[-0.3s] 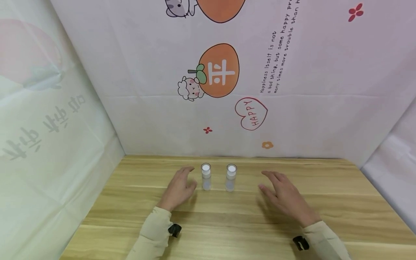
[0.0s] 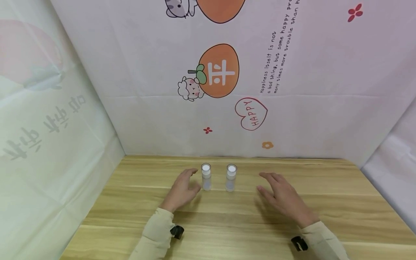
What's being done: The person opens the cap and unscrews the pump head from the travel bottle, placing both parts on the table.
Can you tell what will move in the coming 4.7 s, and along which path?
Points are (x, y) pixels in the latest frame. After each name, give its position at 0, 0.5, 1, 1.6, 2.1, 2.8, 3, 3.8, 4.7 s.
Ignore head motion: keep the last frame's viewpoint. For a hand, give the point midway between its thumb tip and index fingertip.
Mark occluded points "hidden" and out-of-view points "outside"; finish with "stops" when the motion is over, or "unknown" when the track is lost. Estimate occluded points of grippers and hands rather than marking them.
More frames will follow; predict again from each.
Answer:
clear travel bottle: (207, 183) (207, 183) (207, 183) (206, 182) (207, 182) (207, 181) (209, 182) (213, 184) (219, 189)
transparent bottle cap: (206, 170) (206, 170) (206, 170) (206, 170) (206, 170) (214, 172) (218, 173) (228, 179) (236, 188)
white pump head: (206, 171) (206, 171) (206, 171) (206, 171) (206, 171) (214, 173) (217, 174) (226, 180) (234, 188)
left hand: (203, 177) (207, 177) (212, 176) (212, 177) (212, 177) (217, 177) (219, 178) (226, 184) (230, 190)
right hand: (263, 181) (258, 183) (255, 186) (252, 187) (250, 187) (246, 186) (246, 186) (242, 186) (238, 187)

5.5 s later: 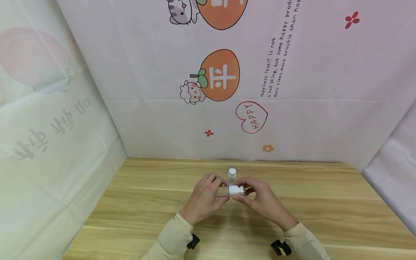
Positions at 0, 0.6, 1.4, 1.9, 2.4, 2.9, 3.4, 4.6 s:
clear travel bottle: (221, 191) (222, 192) (224, 190) (224, 188) (226, 184) (225, 183) (225, 184) (223, 188)
transparent bottle cap: (238, 190) (239, 191) (239, 189) (240, 186) (242, 183) (241, 182) (242, 183) (241, 185)
white pump head: (236, 190) (237, 191) (237, 189) (238, 186) (240, 183) (239, 182) (240, 183) (239, 185)
left hand: (232, 193) (232, 194) (233, 192) (233, 188) (234, 184) (233, 183) (234, 185) (234, 189)
right hand: (238, 191) (239, 192) (240, 190) (240, 187) (243, 184) (243, 183) (243, 184) (241, 188)

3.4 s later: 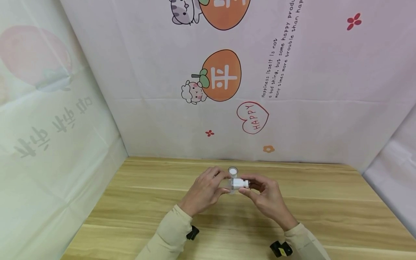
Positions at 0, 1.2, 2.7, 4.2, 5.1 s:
clear travel bottle: (226, 184) (224, 188) (223, 188) (218, 189) (218, 188)
transparent bottle cap: (242, 183) (241, 185) (244, 185) (259, 183) (269, 184)
left hand: (235, 185) (235, 189) (235, 189) (229, 190) (228, 190)
right hand: (244, 185) (242, 188) (243, 187) (257, 182) (269, 183)

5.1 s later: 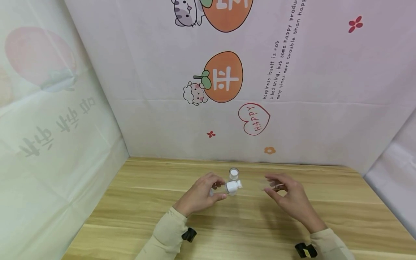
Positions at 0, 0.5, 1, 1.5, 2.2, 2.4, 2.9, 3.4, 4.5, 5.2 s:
transparent bottle cap: (270, 186) (276, 187) (281, 188) (284, 188) (289, 188) (289, 188) stops
right hand: (270, 184) (273, 184) (279, 186) (282, 187) (287, 185) (288, 185) (290, 186) stops

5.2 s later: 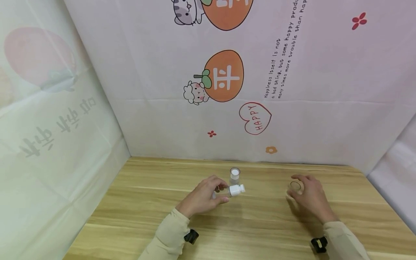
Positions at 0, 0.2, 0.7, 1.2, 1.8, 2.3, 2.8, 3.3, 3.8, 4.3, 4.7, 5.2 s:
clear travel bottle: (222, 193) (222, 193) (223, 194) (224, 194) (225, 194) (226, 195) (228, 197) stops
white pump head: (237, 189) (237, 190) (237, 191) (239, 192) (240, 192) (241, 193) (243, 194) (245, 196) stops
left hand: (232, 194) (232, 194) (233, 194) (234, 196) (235, 196) (236, 196) (238, 198) stops
right hand: (294, 185) (293, 185) (287, 184) (272, 189) (264, 190) (259, 193) (253, 195) (249, 196) (246, 196) stops

